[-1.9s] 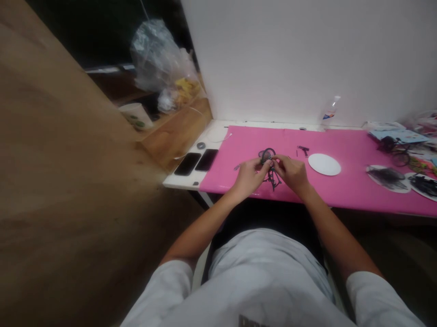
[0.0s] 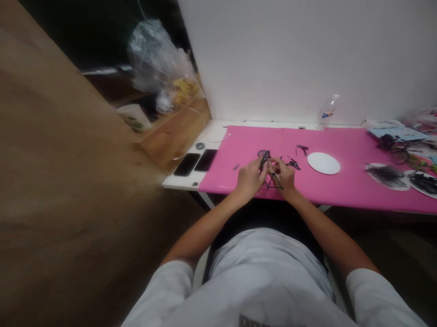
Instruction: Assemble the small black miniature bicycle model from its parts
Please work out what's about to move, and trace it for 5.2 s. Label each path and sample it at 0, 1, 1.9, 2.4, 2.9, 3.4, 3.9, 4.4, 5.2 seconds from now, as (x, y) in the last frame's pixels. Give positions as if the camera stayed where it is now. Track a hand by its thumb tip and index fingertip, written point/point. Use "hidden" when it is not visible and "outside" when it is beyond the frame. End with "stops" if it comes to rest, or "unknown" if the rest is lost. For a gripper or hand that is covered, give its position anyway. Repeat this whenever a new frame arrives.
black miniature bicycle frame with wheel: (269, 170) (270, 170) (268, 169) (266, 168) (264, 168) (263, 167) (264, 165) stops

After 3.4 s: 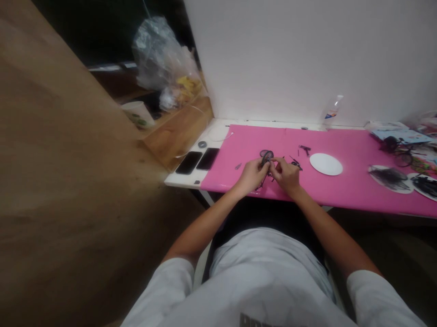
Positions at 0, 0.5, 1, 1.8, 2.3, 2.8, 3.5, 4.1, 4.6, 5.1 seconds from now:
left hand: (269, 163)/(272, 165) (269, 164)/(272, 157) (268, 164)/(272, 159) (267, 165)/(268, 158) (266, 165)/(266, 158) (266, 166)/(266, 157) (264, 167)/(263, 155) (264, 165)/(263, 154) (263, 162)/(265, 152) (266, 159)/(269, 158)
right hand: (272, 162)/(271, 161) (271, 163)/(270, 161) (271, 164)/(270, 161) (270, 164)/(269, 161) (269, 164)/(269, 162) (269, 164)/(268, 162) (267, 159)/(268, 164) (268, 159)/(268, 162) (276, 155)/(275, 156) (288, 150)/(280, 155)

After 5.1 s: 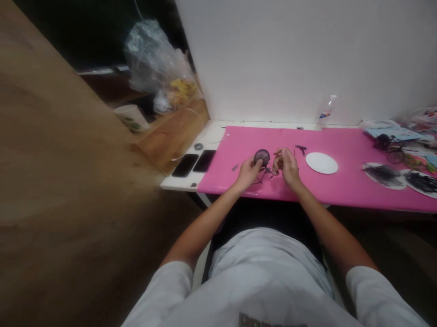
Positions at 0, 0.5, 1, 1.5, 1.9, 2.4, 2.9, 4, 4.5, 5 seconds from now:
black miniature bicycle frame with wheel: (262, 166) (251, 162) (247, 164) (251, 162) (259, 157) (264, 159) (268, 158) (266, 159) (263, 158) (249, 160)
left hand: (262, 159)/(266, 159) (248, 154)/(252, 156) (244, 155)/(246, 157) (250, 156)/(251, 157) (260, 158)/(262, 153) (264, 163)/(265, 150) (268, 166)/(267, 150) (268, 166)/(266, 149) (265, 162)/(266, 151) (246, 153)/(249, 152)
right hand: (283, 149)/(276, 155) (287, 156)/(284, 157) (281, 163)/(278, 159) (280, 160)/(277, 157) (267, 160)/(265, 158) (269, 161)/(267, 159) (272, 160)/(269, 159) (271, 160)/(269, 157) (272, 157)/(269, 155) (272, 167)/(269, 164)

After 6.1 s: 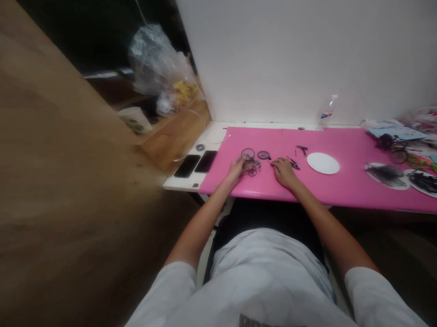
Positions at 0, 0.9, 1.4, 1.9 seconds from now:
right hand: (275, 166)/(269, 165) (282, 166)/(277, 162) stops

